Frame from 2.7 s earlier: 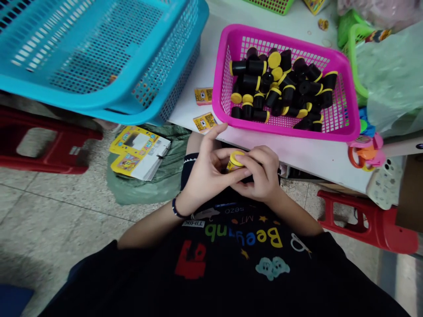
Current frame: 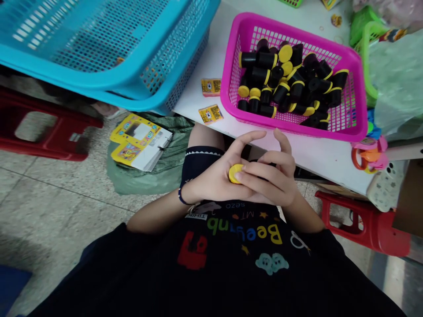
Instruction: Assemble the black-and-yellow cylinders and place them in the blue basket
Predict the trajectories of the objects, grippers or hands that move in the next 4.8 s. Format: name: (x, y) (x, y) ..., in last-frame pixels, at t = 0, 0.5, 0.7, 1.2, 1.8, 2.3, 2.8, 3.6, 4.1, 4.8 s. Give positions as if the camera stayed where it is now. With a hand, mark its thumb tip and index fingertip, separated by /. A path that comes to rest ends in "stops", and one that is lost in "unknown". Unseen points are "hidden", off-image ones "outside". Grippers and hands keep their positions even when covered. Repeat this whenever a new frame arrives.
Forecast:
black cylinder with yellow cap and printed sleeve: (237, 173) (236, 166) (236, 168) (235, 162) (243, 172) (245, 179) (243, 175) (80, 50) (105, 62) (105, 62)
right hand: (240, 181)/(227, 178) (231, 180)/(225, 169) (231, 181)/(223, 169) (236, 175)/(234, 164) (252, 165)/(244, 169) (251, 172)/(251, 177) (252, 148)/(257, 161) (270, 166)/(269, 176) (264, 174)/(262, 181) (270, 95)/(268, 68)

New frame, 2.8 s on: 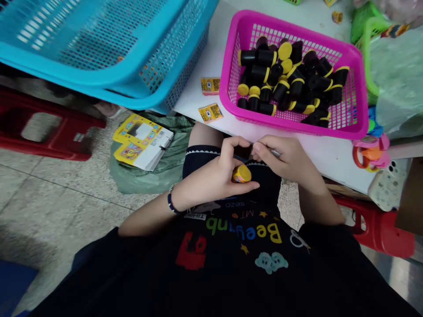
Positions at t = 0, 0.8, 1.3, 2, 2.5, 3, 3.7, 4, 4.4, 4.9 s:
black cylinder with yellow cap and printed sleeve: (242, 173) (87, 52) (110, 64) stops
black cylinder with yellow cap: hidden hidden hidden (280, 67) (282, 66) (337, 126) (284, 156) (277, 158) (274, 167) (275, 165)
yellow printed label sleeve: (210, 113) (210, 113) (210, 113) (210, 113) (211, 113) (213, 114) (247, 165) (246, 169) stops
left hand: (258, 186)/(252, 150) (115, 61)/(99, 47) (133, 76)/(130, 71) (219, 165)/(216, 157) (208, 128)/(215, 119) (207, 126)/(207, 130) (258, 171)/(244, 174) (256, 174)/(246, 178) (254, 174)/(251, 185) (252, 173)/(243, 188)
right hand: (252, 146)/(257, 160) (269, 164)/(269, 174) (263, 172)/(262, 180) (270, 94)/(268, 67) (277, 88)/(280, 54) (322, 142)/(349, 109) (285, 165)/(285, 150) (280, 167)/(280, 151) (284, 174)/(281, 156) (284, 171)/(280, 154)

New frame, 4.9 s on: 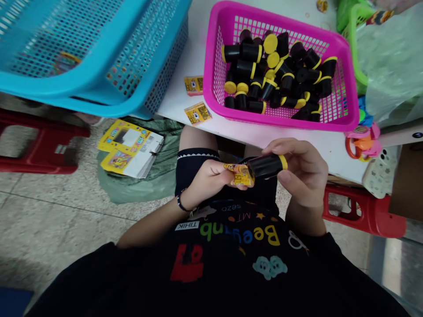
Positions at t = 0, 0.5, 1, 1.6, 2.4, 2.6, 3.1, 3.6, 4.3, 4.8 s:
black cylinder with yellow cap: (267, 166) (260, 165) (250, 169) (242, 170) (244, 171) (242, 176) (232, 160) (227, 158) (235, 177) (233, 172)
yellow printed label sleeve: (239, 174) (235, 172) (233, 174) (234, 172) (236, 174) (234, 177) (228, 166) hidden hidden hidden
left hand: (245, 175)/(238, 190) (243, 176)/(237, 189) (237, 190)/(236, 186) (247, 182)/(247, 166) (243, 179)/(248, 169) (246, 187)/(245, 177) (246, 173)/(241, 162) (246, 164)/(235, 154) (264, 213)/(249, 145) (266, 201)/(242, 136)
right hand: (277, 173)/(272, 154) (268, 171)/(264, 153) (254, 177)/(251, 159) (248, 181)/(242, 159) (249, 177)/(242, 163) (249, 191)/(240, 175) (241, 173)/(230, 152) (232, 167)/(218, 158) (239, 199)/(221, 189) (232, 189)/(217, 176)

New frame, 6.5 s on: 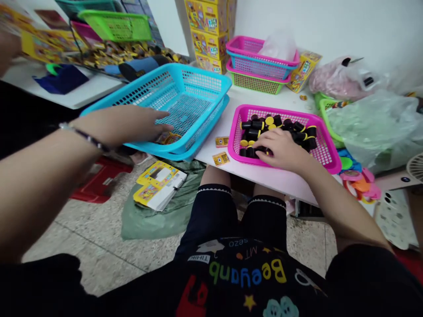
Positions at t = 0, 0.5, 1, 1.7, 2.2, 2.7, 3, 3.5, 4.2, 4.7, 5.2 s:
black cylinder with yellow cap: (243, 151) (251, 145) (280, 186) (270, 187) (273, 190) (261, 196) (258, 197) (252, 197) (248, 194) (249, 187) (247, 195)
yellow printed label sleeve: (221, 158) (221, 157) (221, 157) (245, 193) (255, 203) (249, 196) (250, 196) (247, 197) (247, 196) (247, 190) hidden
right hand: (257, 153)/(251, 150) (252, 151)/(242, 146) (288, 198)/(281, 179) (265, 195)/(265, 185) (277, 196)/(277, 183) (262, 207)/(264, 189) (258, 211)/(259, 193) (251, 206)/(256, 195) (249, 205)/(247, 184) (252, 198)/(244, 183) (241, 211)/(242, 197)

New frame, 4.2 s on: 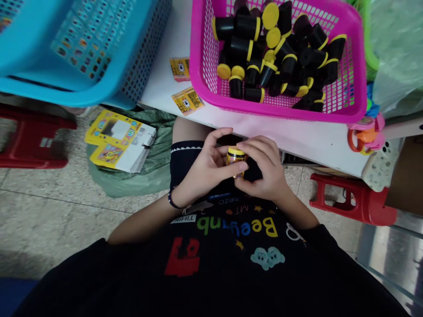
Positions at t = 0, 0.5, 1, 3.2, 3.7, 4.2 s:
black cylinder with yellow cap: (235, 159) (236, 148) (234, 159) outside stops
black cylinder with yellow cap: (254, 95) (254, 95) (254, 95) (254, 95) (265, 73) (259, 155)
yellow printed label sleeve: (234, 162) (234, 155) hidden outside stops
left hand: (247, 167)/(235, 132) (256, 161)/(253, 126) (258, 176)/(259, 126) unknown
right hand: (237, 171)/(233, 146) (241, 162)/(229, 144) (226, 178)/(227, 162) (259, 81)/(249, 81) (265, 85)/(254, 67) (258, 166)/(259, 144)

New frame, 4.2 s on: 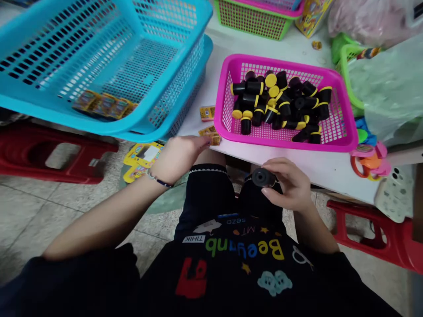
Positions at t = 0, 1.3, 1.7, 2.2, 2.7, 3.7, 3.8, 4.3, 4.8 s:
black cylinder with yellow cap: (263, 178) (265, 179) (258, 179) (259, 180) (249, 183) (243, 181) (243, 177) (244, 176) (243, 180)
yellow printed label sleeve: (210, 135) (243, 185) (239, 185) (244, 184) (237, 181) (237, 182) (238, 179) (240, 182) hidden
left hand: (207, 147)/(212, 141) (247, 187)/(245, 191) (240, 188)/(251, 179) (245, 194)/(257, 174) (247, 185)/(250, 171) (250, 193)/(234, 143) (248, 188)/(231, 142) (261, 187)/(245, 168) (259, 191)/(248, 163)
right hand: (262, 188)/(262, 170) (266, 189)/(270, 169) (260, 188)/(260, 169) (260, 186)/(257, 169) (251, 194)/(251, 179) (251, 188)/(243, 185) (248, 193)/(241, 178) (236, 194)/(241, 173) (237, 195)/(237, 185)

